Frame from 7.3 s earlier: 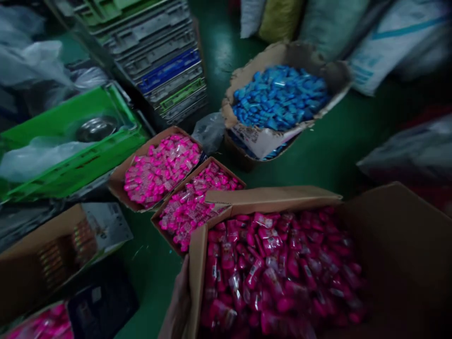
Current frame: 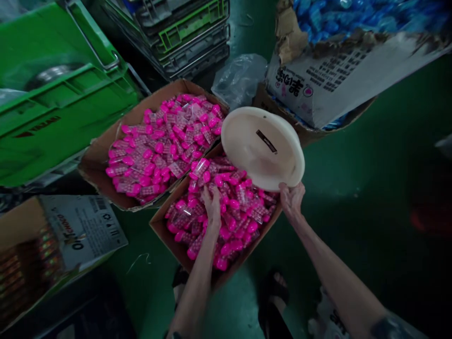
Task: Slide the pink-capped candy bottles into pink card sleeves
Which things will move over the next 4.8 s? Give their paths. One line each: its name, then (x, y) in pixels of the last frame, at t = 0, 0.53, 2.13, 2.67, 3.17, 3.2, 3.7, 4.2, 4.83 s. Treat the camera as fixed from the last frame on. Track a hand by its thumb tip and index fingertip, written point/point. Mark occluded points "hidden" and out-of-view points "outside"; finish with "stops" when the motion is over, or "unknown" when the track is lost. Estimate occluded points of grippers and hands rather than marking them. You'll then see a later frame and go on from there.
white plastic basin: (262, 149) (270, 164) (274, 150) stops
bunch of pink-capped candy bottles: hidden (228, 185) (252, 169) (264, 159) stops
left hand: (217, 191)/(208, 186) (219, 184)/(216, 174) (228, 177)/(224, 169) (239, 193)/(235, 184) (232, 166)/(229, 166) (231, 170)/(228, 169) (232, 198)/(233, 200) (237, 167)/(238, 165) (214, 213)/(210, 203)
right hand: (282, 177)/(283, 172) (272, 196)/(271, 195) (245, 200)/(245, 202) (246, 198)/(244, 195) (272, 195)/(268, 197) (265, 199)/(265, 200) (237, 199)/(235, 197) (262, 204)/(255, 203) (231, 218)/(239, 214)

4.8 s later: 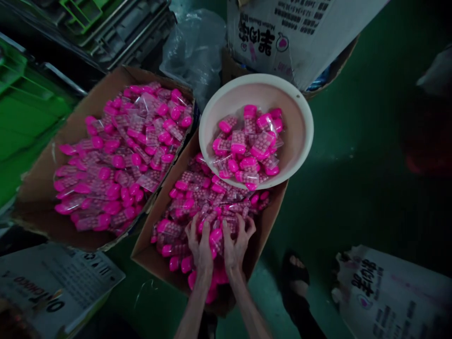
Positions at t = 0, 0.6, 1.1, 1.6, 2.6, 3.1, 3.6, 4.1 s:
white plastic basin: (256, 131) (256, 131) (250, 144) (249, 150) (246, 165) stops
bunch of pink-capped candy bottles: (249, 145) (248, 139) (242, 152) (242, 156) (241, 166) stops
right hand: (229, 223)/(237, 213) (285, 133)/(284, 126) (286, 163)/(286, 165) unknown

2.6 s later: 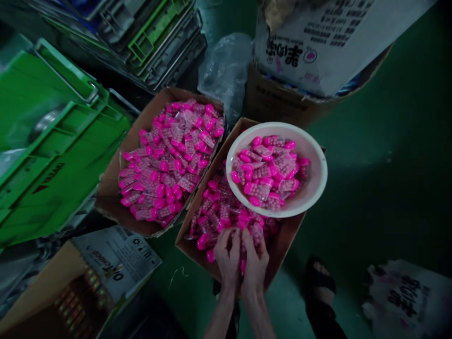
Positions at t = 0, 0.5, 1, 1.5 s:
left hand: (237, 231)/(241, 230) (225, 161)/(227, 160) (167, 123)/(164, 127) (148, 137)/(154, 139)
right hand: (248, 232)/(251, 223) (287, 168)/(292, 163) (179, 117)/(193, 108) (162, 146)/(168, 141)

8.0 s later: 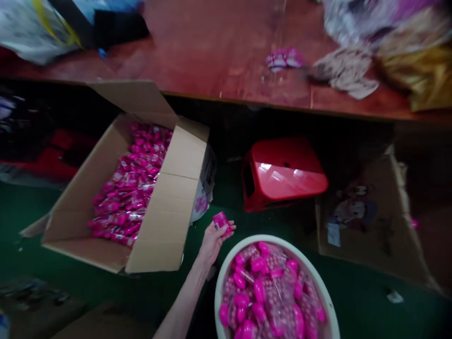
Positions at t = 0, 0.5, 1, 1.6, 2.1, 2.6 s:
left hand: (228, 226)/(225, 218) (54, 209)/(60, 216) (132, 69)/(135, 74) (183, 64)/(177, 60) (195, 48)/(191, 43) (196, 51)/(191, 46)

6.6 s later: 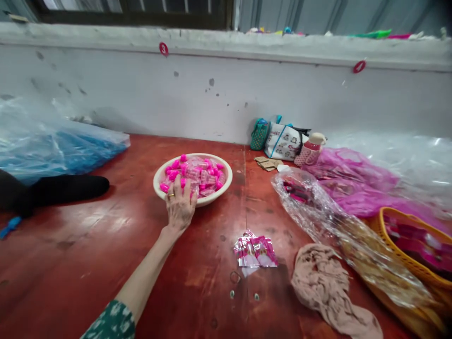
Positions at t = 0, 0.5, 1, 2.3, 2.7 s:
white plastic basin: (193, 180) (189, 190) (182, 203) stops
bunch of pink-capped candy bottles: (194, 177) (189, 188) (183, 201) stops
left hand: (195, 194)/(190, 181) (198, 209)/(196, 196) (286, 290)/(294, 264) (256, 249)/(256, 249) (254, 243)/(255, 248)

